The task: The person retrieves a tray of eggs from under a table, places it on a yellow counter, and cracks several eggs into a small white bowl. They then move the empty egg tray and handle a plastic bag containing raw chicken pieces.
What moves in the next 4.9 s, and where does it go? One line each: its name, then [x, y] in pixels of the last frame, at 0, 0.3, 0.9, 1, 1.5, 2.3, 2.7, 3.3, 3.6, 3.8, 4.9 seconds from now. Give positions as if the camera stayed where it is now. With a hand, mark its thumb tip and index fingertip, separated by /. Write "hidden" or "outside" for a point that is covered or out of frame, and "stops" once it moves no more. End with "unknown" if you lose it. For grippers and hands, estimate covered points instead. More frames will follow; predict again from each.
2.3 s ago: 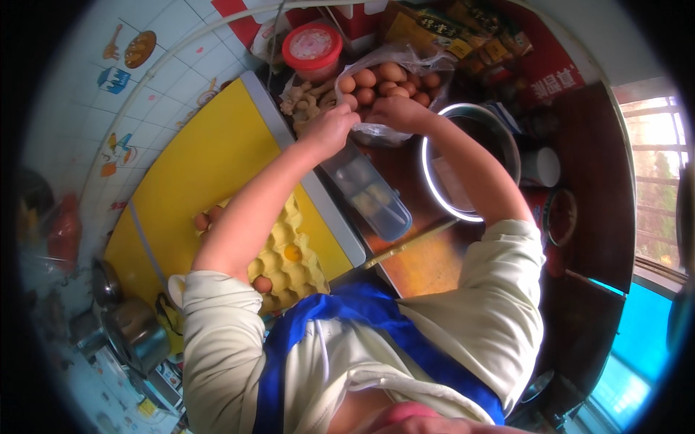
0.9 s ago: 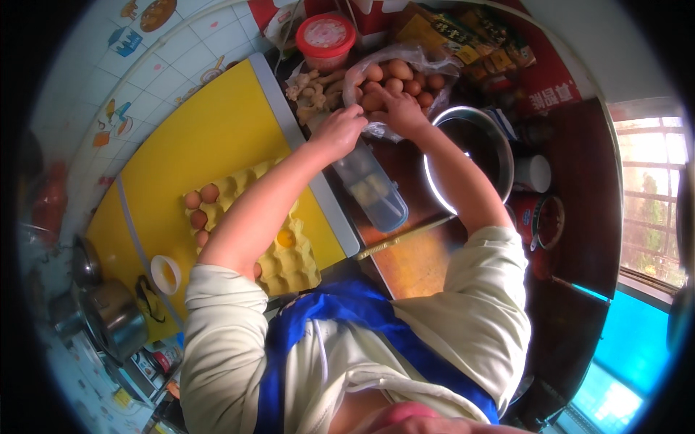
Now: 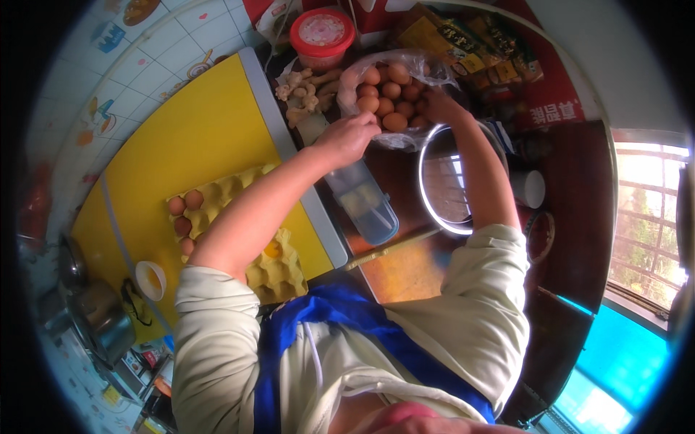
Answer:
brown egg: [193, 200] [193, 200] [193, 200] [193, 200] [193, 200] [193, 200] [193, 200] [193, 200] [193, 200] [223, 178] [407, 86]
brown egg: [182, 226] [182, 226] [182, 226] [182, 226] [182, 226] [182, 226] [182, 226] [182, 226] [182, 226] [182, 226] [247, 167]
brown egg: [188, 246] [188, 246] [188, 246] [188, 246] [188, 246] [195, 238] [185, 233] [389, 89] [379, 95] hidden hidden
brown egg: hidden hidden hidden hidden [201, 246] [202, 246] [204, 230] [409, 99] hidden hidden hidden
left hand: [368, 135]/[377, 133] [366, 137]/[374, 135] [363, 138]/[371, 136] [363, 139]/[374, 132] [277, 226]/[277, 216] [188, 223]/[199, 227] [191, 235]/[182, 224] [389, 91]/[387, 86] [379, 107]/[374, 95] [216, 182]/[211, 174] [252, 176]/[245, 154]
right hand: [420, 109]/[420, 97] [427, 121]/[420, 94] [437, 111]/[430, 97] [434, 109]/[426, 97] [426, 101]/[428, 91] [218, 244]/[216, 231] [221, 230]/[221, 209] [403, 99]/[409, 91] [400, 92]/[401, 80] [257, 167]/[247, 152] [400, 80]/[411, 80]

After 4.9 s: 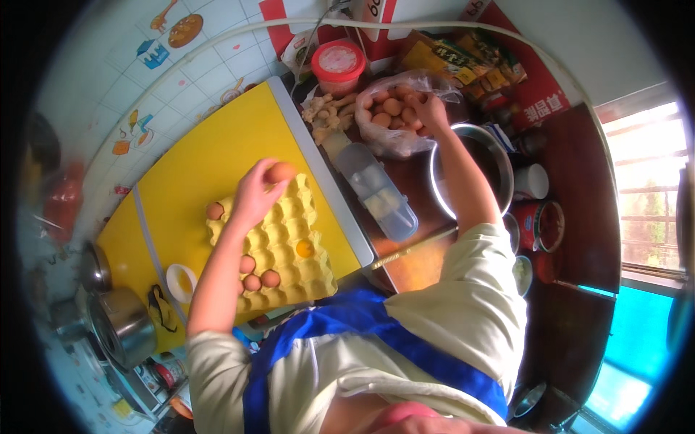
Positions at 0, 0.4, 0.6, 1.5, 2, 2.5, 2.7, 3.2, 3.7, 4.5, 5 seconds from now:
brown egg: [280, 173] [396, 99] hidden hidden hidden hidden hidden hidden hidden hidden hidden
brown egg: [228, 267] [228, 267] [228, 267] [228, 267] [228, 267] [231, 265] [232, 264] [226, 255] [399, 130] hidden hidden
brown egg: [247, 264] [247, 264] [247, 264] [247, 264] [247, 264] [246, 263] [248, 261] [404, 119] hidden hidden hidden
left hand: [284, 182]/[278, 163] [400, 107]/[392, 90] [397, 95]/[386, 81] [369, 113]/[375, 92] [210, 237]/[209, 237] [241, 271]/[236, 259] [238, 272]/[233, 255] [219, 256]/[226, 246] [393, 131]/[396, 125] [367, 129]/[370, 118] [241, 284]/[238, 275]
right hand: [408, 97]/[418, 96] [414, 90]/[417, 72] [410, 86]/[413, 61] [415, 85]/[423, 57] [332, 155]/[326, 144] [275, 272]/[264, 266] [261, 271]/[254, 261] [394, 117]/[408, 106] [424, 105]/[429, 97] [434, 108]/[433, 103] [286, 278]/[276, 259]

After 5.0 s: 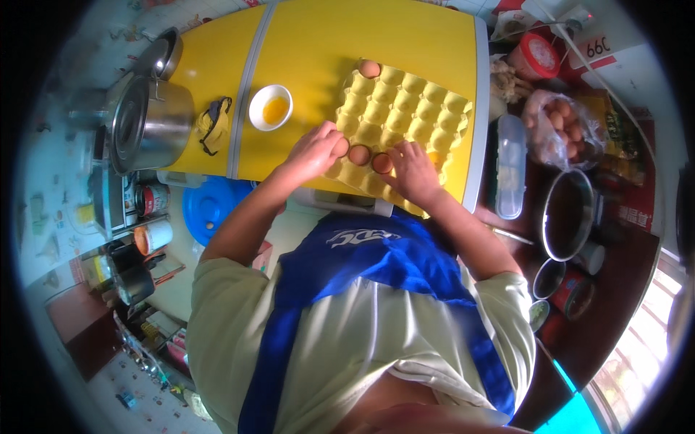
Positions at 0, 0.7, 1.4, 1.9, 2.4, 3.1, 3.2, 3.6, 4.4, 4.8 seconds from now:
clear plastic bag of eggs: [561, 128] [561, 128] [561, 128] [561, 128] [558, 129] [565, 136] [561, 135] [551, 161] stops
brown egg: [369, 68] [369, 68] [365, 68] [371, 65] [555, 114] hidden hidden hidden hidden hidden
brown egg: [339, 146] [324, 122] hidden hidden hidden hidden hidden hidden hidden hidden
brown egg: [359, 154] [329, 117] hidden hidden [534, 112] hidden hidden hidden hidden hidden
brown egg: [382, 163] [359, 157] [405, 137] [581, 148] hidden hidden hidden hidden hidden hidden
left hand: [337, 150]/[341, 139] [333, 99]/[338, 108] [361, 74]/[362, 72] [360, 67]/[364, 56] [547, 117]/[540, 105] [554, 130]/[561, 114] [555, 128]/[562, 112] [383, 71]/[380, 57] [330, 139]/[326, 131] [335, 132]/[331, 126]
right hand: [386, 174]/[392, 151] [371, 162]/[374, 157] [407, 145]/[412, 139] [575, 141]/[576, 148] [567, 139]/[572, 136] [567, 141]/[570, 130] [566, 141]/[567, 131] [543, 145]/[549, 131] [437, 191]/[449, 179] [436, 190]/[448, 176]

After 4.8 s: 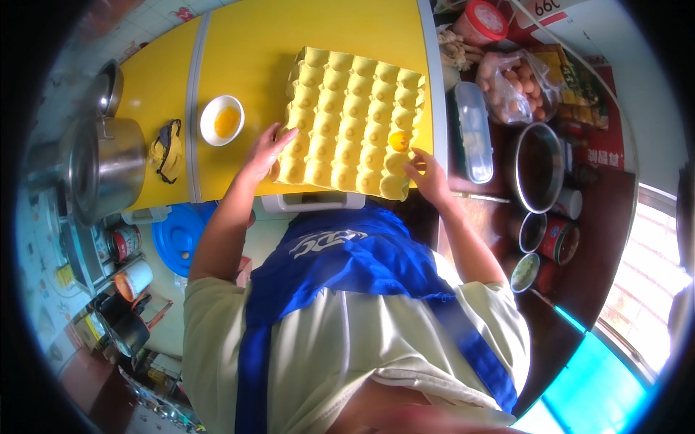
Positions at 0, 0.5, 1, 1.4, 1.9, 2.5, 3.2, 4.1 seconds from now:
yellow egg tray: [352, 122] [344, 122] [308, 123] [307, 121] [304, 52] [309, 54] [315, 52] [310, 63]
left hand: [293, 130]/[288, 125] [281, 132]/[274, 117] [241, 91]/[244, 83] [237, 64]/[237, 54] [245, 95]/[237, 93] [249, 97]/[242, 111] [243, 103]/[243, 100] [212, 84]/[229, 79]
right hand: [405, 167]/[414, 151] [413, 161]/[413, 144] [387, 70]/[372, 72] [373, 93]/[359, 92] [357, 59]/[349, 45] [357, 67]/[356, 46] [359, 75]/[358, 60] [364, 62]/[358, 54]

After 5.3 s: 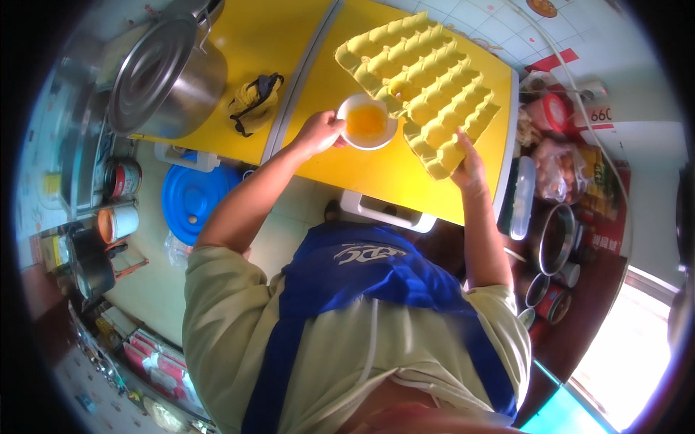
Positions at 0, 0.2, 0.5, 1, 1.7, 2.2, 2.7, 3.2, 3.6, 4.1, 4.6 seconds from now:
yellow egg tray: [424, 89] [431, 94] [450, 104] [456, 117] [451, 101] stops
small white bowl: [366, 122] [372, 126] [366, 130] [387, 152] [429, 164] [458, 193] [470, 187] [485, 171] [497, 159] [567, 114] [544, 209]
left hand: [344, 119]/[346, 125] [347, 123]/[350, 128] [338, 127]/[346, 124] [356, 146]/[364, 129] [396, 152]/[405, 147] [432, 177]/[439, 167] [447, 170]/[445, 171] [454, 159]/[463, 148] [468, 148]/[473, 131] [428, 120]/[431, 111] [420, 123]/[425, 122]
right hand: [460, 131]/[451, 122] [466, 139]/[456, 131] [476, 147]/[466, 138] [474, 154]/[467, 147] [482, 176]/[479, 170] [458, 211]/[447, 195] [471, 210]/[457, 196] [486, 196]/[484, 175] [498, 182]/[493, 164] [565, 128]/[562, 123] [540, 227]/[537, 221]

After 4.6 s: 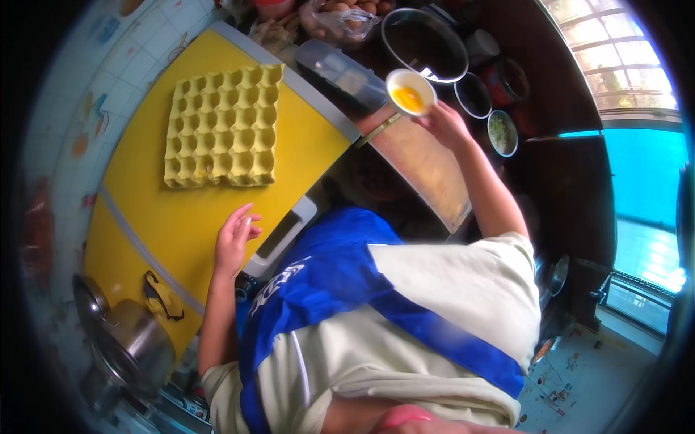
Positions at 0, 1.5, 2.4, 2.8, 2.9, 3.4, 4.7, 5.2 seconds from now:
yellow egg tray: [224, 126] [194, 116] [165, 113] [114, 220] [130, 251] [379, 416] outside outside
yellow and black cloth: [162, 296] [203, 208] [178, 252] [120, 283] [120, 283] [120, 283] hidden hidden
left hand: [247, 220]/[250, 206] [206, 217]/[203, 210] [197, 256]/[183, 249] [195, 296]/[179, 306] [281, 300]/[272, 308] [457, 351]/[451, 344] [499, 430]/[492, 426] [495, 422]/[491, 421]
right hand: [429, 104]/[421, 99] [268, 86]/[268, 88] [254, 51]/[255, 58] [144, 114]/[146, 118] [131, 132]/[136, 139] [343, 428]/[329, 418] outside outside

